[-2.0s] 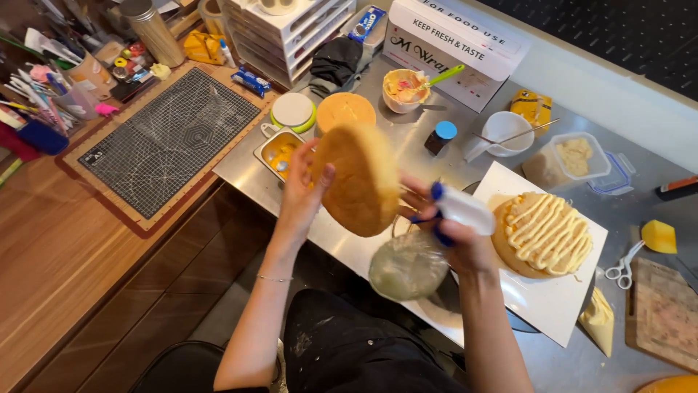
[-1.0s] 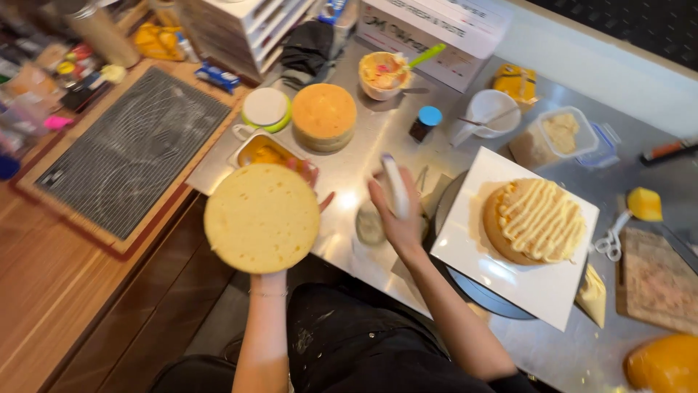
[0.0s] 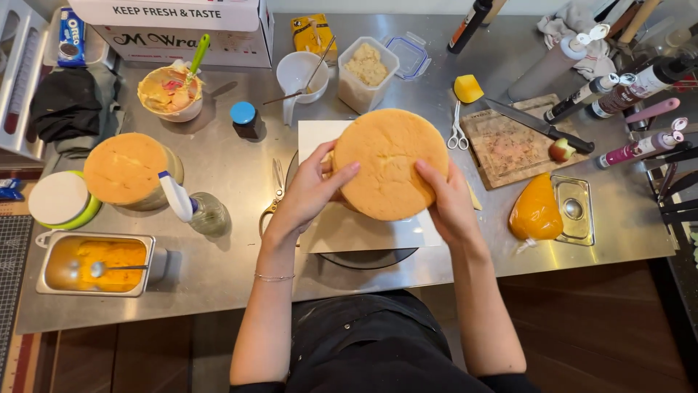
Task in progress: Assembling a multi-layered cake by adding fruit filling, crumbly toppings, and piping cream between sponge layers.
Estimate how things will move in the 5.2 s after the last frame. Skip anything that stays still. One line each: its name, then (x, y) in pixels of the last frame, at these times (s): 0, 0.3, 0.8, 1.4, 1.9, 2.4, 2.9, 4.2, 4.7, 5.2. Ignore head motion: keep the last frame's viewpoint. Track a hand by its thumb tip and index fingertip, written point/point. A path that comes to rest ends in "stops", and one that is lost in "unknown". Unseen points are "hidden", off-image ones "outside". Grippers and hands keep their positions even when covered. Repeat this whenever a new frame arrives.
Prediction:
round sponge cake layer: (390, 164) (388, 147) (387, 110) (385, 154) (402, 90) (392, 71) (376, 139) (376, 158) stops
left hand: (360, 165)/(348, 137) (355, 138)/(344, 122) (309, 81)/(363, 76) (362, 142)/(338, 128) (338, 56)/(359, 66) (363, 85)/(365, 61) (352, 128)/(344, 128) (368, 208)/(342, 143) (353, 159)/(349, 126) (348, 153)/(344, 124)
right hand: (417, 161)/(417, 148) (431, 140)/(418, 136) (429, 115)/(458, 88) (423, 150)/(427, 137) (454, 101)/(438, 75) (497, 54)/(410, 75) (457, 109)/(410, 126) (399, 189)/(415, 150) (415, 164)/(409, 136) (409, 173)/(408, 129)

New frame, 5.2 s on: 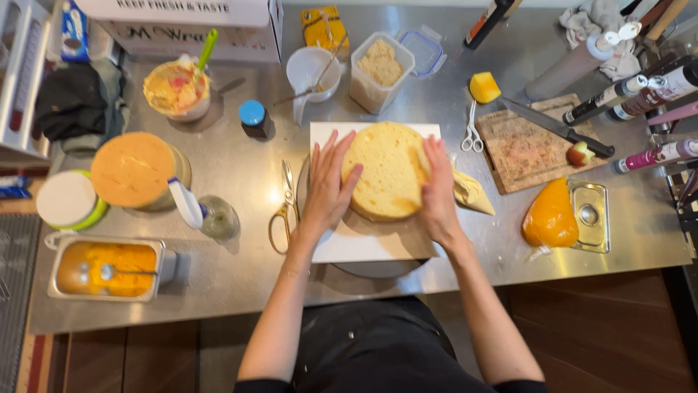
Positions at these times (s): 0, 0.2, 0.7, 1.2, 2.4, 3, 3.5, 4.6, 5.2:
round sponge cake layer: (386, 169) (393, 172) (394, 177) (385, 178) (383, 180) (380, 180) (378, 180) (383, 186) (397, 198)
round metal cake turntable: (371, 207) (379, 207) (378, 204) (376, 200) (377, 195) stops
left hand: (361, 166)/(356, 134) (332, 160)/(338, 137) (331, 190)/(324, 165) (314, 196)/(320, 180) (309, 152)/(356, 148) (309, 182)/(336, 154) (314, 189)/(331, 157) (308, 139)/(346, 141) (323, 157)/(366, 149)
right hand: (425, 190)/(424, 141) (451, 108)/(447, 91) (393, 70)/(382, 66) (381, 91)/(375, 85) (369, 75)/(365, 110) (378, 63)/(386, 60) (393, 61)/(392, 59) (357, 146)/(350, 143) (383, 150)/(379, 154)

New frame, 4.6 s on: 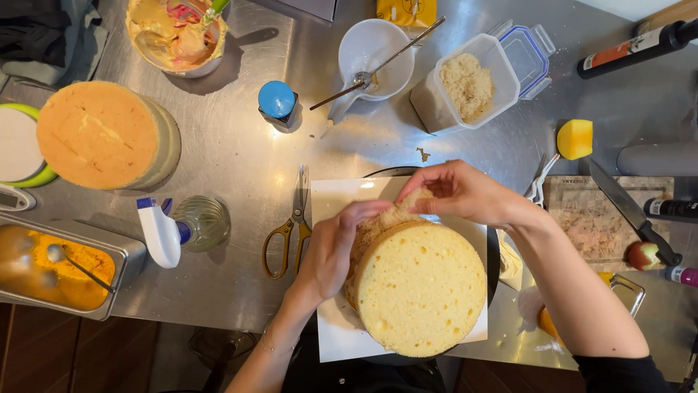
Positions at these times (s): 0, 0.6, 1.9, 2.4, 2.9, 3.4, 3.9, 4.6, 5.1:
round sponge cake layer: (420, 288) (434, 304) (451, 300) (449, 304) (450, 307) (423, 301) stops
white square cake board: (399, 269) (419, 281) (431, 276) (436, 281) (440, 286) (413, 283) (401, 276) (388, 266) (395, 266)
round metal cake turntable: (401, 262) (415, 269) (422, 276) (422, 286) (427, 292) (422, 291) (409, 281) (396, 263) (404, 269)
left hand: (343, 212)/(390, 199) (358, 270)/(415, 236) (385, 348)/(367, 249) (386, 316)/(407, 227) (365, 304)/(403, 227) (339, 338)/(357, 224) (344, 351)/(362, 242) (329, 244)/(361, 190) (335, 277)/(397, 229)
right hand: (403, 216)/(394, 205) (433, 228)/(426, 227) (474, 214)/(412, 226) (545, 314)/(483, 239) (566, 334)/(493, 237) (474, 94)/(475, 73) (497, 75)/(492, 67) (405, 210)/(385, 199) (407, 226)/(400, 213)

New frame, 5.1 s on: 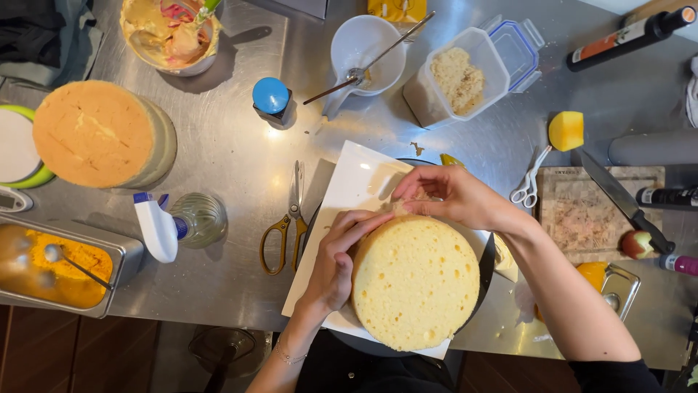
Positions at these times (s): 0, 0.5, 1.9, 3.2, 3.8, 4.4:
round sponge cake layer: (416, 283) (417, 290) (429, 311) (419, 273) (416, 268) (422, 274)
white square cake board: (388, 251) (395, 262) (404, 299) (384, 258) (376, 246) (386, 253)
round metal cake turntable: (397, 253) (404, 262) (411, 290) (394, 270) (385, 259) (395, 262)
left hand: (329, 261)/(390, 216) (342, 270)/(406, 212) (353, 345)/(391, 232) (329, 293)/(340, 210) (334, 264)/(372, 199) (343, 292)/(358, 212)
right hand: (399, 213)/(392, 201) (414, 209)/(402, 222) (495, 111)/(482, 110) (412, 158)/(399, 147) (379, 202)/(372, 200) (408, 193)/(397, 206)

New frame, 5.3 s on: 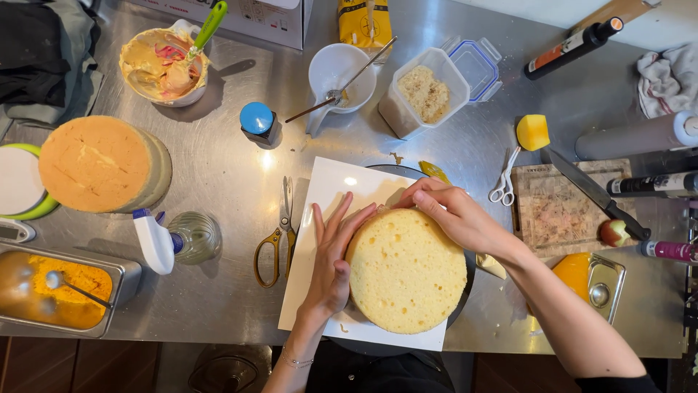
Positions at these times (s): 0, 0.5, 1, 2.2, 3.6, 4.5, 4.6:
round sponge cake layer: (407, 270) (400, 276) (397, 269) (402, 267) (401, 264) (390, 267) (392, 267)
white square cake board: (375, 255) (378, 269) (375, 279) (387, 279) (368, 255) (355, 257) (358, 257)
round metal cake turntable: (383, 255) (383, 274) (380, 279) (394, 282) (376, 244) (360, 248) (363, 248)
left hand: (334, 272)/(375, 202) (316, 257)/(386, 202) (284, 275)/(330, 202) (322, 321)/(313, 240) (321, 301)/(330, 242) (319, 291)/(340, 228) (329, 296)/(352, 230)
right hand: (415, 193)/(396, 210) (508, 275)/(477, 223) (511, 325)/(503, 267) (553, 294)/(522, 224) (430, 81)/(426, 77) (363, 202)/(359, 219) (371, 199)/(359, 212)

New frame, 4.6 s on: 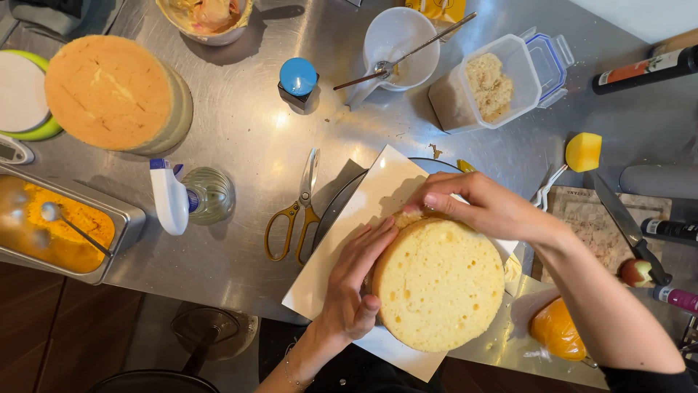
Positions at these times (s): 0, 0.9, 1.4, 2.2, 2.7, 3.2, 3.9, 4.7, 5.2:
white square cake board: (401, 264) (400, 268) (400, 263) (407, 267) (401, 267) (406, 271) (407, 270) (410, 282) (410, 282)
left hand: (368, 305)/(393, 229) (375, 320)/(390, 224) (374, 310)/(387, 225) (398, 215)/(426, 188) (430, 225)/(455, 205) (449, 206)/(462, 222) (425, 222)/(457, 219) (434, 207)/(460, 166) (615, 310)/outside
right hand: (424, 201)/(402, 210) (472, 90)/(468, 81) (496, 76)/(499, 73) (429, 212)/(420, 204) (476, 213)/(455, 228) (557, 214)/(481, 212) (580, 317)/(531, 243) (675, 289)/(599, 200) outside

